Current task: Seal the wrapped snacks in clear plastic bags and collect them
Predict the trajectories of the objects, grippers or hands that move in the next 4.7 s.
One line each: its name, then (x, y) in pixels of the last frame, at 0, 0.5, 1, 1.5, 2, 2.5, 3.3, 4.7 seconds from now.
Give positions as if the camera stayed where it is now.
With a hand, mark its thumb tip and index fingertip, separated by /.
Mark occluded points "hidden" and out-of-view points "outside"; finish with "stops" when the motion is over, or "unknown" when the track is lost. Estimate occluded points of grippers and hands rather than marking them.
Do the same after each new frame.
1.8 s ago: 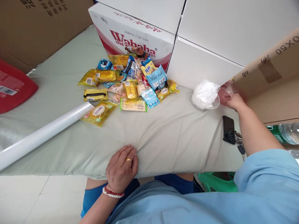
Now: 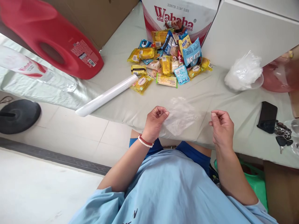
clear plastic sheet: (183, 116) (178, 124) (178, 118) (172, 115) (175, 113) (180, 113) (186, 118) (186, 118)
green-edged cracker packet: (167, 81) (167, 81) (167, 81) (167, 81) (167, 81) (167, 81) (167, 81) (190, 80)
left hand: (171, 113)/(166, 113) (166, 113)/(161, 116) (150, 104)/(149, 110) (160, 112)/(161, 124) (181, 123)/(177, 128) (162, 110)/(158, 114) (175, 110)/(175, 100) (171, 114)/(172, 104)
right hand: (211, 112)/(210, 113) (197, 110)/(197, 111) (200, 116)/(203, 115) (197, 129)/(191, 125) (202, 131)/(198, 120) (203, 108)/(205, 110) (200, 109)/(201, 103) (194, 76)/(191, 83)

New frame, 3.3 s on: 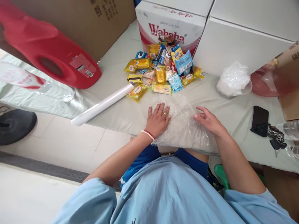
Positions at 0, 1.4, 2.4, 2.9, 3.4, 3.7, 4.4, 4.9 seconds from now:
clear plastic sheet: (181, 124) (181, 125) (179, 130) (175, 128) (179, 130) stops
green-edged cracker packet: (162, 88) (183, 89) (188, 117) (180, 119) (180, 119) (180, 119) hidden hidden
green-edged cracker packet: hidden (168, 76) (168, 76) (166, 75) (183, 88) (180, 116) (179, 118) (182, 119)
right hand: (193, 116)/(195, 109) (186, 85)/(184, 91) (184, 121)/(183, 112) (171, 82)/(166, 75) (185, 91)/(185, 92) (181, 114)/(181, 112) (178, 124)/(176, 113) (187, 134)/(187, 119)

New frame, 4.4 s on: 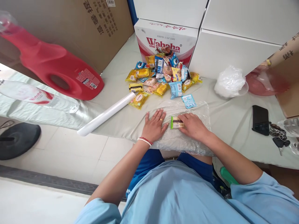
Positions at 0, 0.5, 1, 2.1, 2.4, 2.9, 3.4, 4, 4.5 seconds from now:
clear plastic sheet: (183, 133) (182, 132) (185, 119) (184, 120) (187, 120) (186, 121) (192, 122) (195, 124) (181, 121)
green-edged cracker packet: (181, 122) (184, 122) (184, 124) (186, 121) (182, 120) (182, 122) (187, 122) (189, 123) (181, 121)
right hand: (180, 127)/(178, 117) (190, 137)/(189, 123) (206, 137)/(204, 139) (182, 108)/(181, 109) (185, 125)/(177, 123) (186, 129)/(176, 127) (199, 140)/(190, 139) (207, 121)/(209, 122) (182, 120)/(180, 120)

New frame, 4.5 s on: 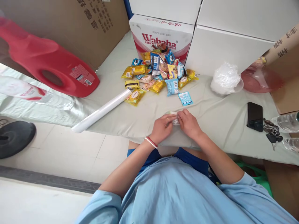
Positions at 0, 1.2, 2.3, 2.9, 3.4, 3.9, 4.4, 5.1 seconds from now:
clear plastic sheet: (176, 118) (191, 118) (251, 80) (248, 80) stops
green-edged cracker packet: (176, 118) (192, 116) (250, 79) (247, 81) stops
clear plastic sheet: hidden hidden hidden hidden (229, 80) (175, 131) (171, 127) (177, 129)
left hand: (170, 122)/(175, 119) (196, 121)/(193, 117) (154, 129)/(159, 124) (154, 129)/(159, 125) (155, 131)/(158, 129) (166, 125)/(164, 131) (165, 123)/(167, 125) (171, 126)/(169, 127)
right hand: (178, 117)/(176, 118) (195, 117)/(194, 116) (266, 62)/(260, 63) (250, 69)/(248, 69) (230, 82)/(231, 81) (184, 128)/(182, 125) (175, 130)/(175, 132) (182, 127)/(182, 124)

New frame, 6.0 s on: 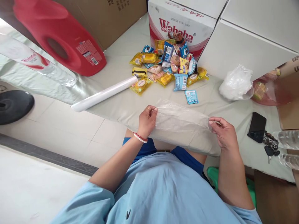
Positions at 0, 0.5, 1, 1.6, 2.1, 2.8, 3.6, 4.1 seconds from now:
clear plastic sheet: (181, 118) (176, 121) (175, 116) (178, 131) (176, 130) (180, 126) (180, 124) (173, 122)
left hand: (158, 109)/(157, 113) (158, 104)/(155, 103) (165, 133)/(163, 140) (165, 129)/(160, 131) (146, 118)/(149, 118) (173, 111)/(173, 104) (170, 120)/(173, 109) (159, 113)/(158, 104)
right hand: (210, 121)/(211, 121) (182, 127)/(179, 128) (179, 129)/(178, 131) (194, 123)/(196, 125) (196, 120)/(199, 124) (200, 127)/(202, 130) (209, 108)/(210, 108) (182, 136)/(176, 128)

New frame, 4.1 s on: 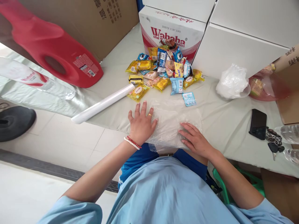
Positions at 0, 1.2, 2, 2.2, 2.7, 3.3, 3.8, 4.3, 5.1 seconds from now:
clear plastic sheet: (173, 126) (178, 129) (183, 132) (183, 131) (183, 131) (182, 133) (178, 133) stops
puffy light blue snack packet: (177, 86) (185, 79) (176, 120) (176, 120) (176, 120) (176, 120) hidden hidden hidden
flat light blue sachet: (189, 99) (189, 99) (189, 101) (190, 102) (195, 107) (184, 118) (174, 121) (178, 118) (177, 119)
left hand: (158, 118)/(156, 109) (170, 118)/(169, 107) (167, 115)/(169, 106) (167, 115)/(169, 107) (167, 115)/(169, 107) (167, 116)/(169, 107) (166, 116)/(168, 107) (167, 116)/(168, 107) (166, 114)/(167, 106)
right hand: (183, 140)/(176, 132) (185, 87)/(190, 78) (189, 94)/(194, 90) (190, 96)/(192, 94) (191, 101)/(195, 99) (191, 111)/(192, 114) (175, 129)/(172, 116) (180, 125)/(176, 114) (180, 127)/(173, 114)

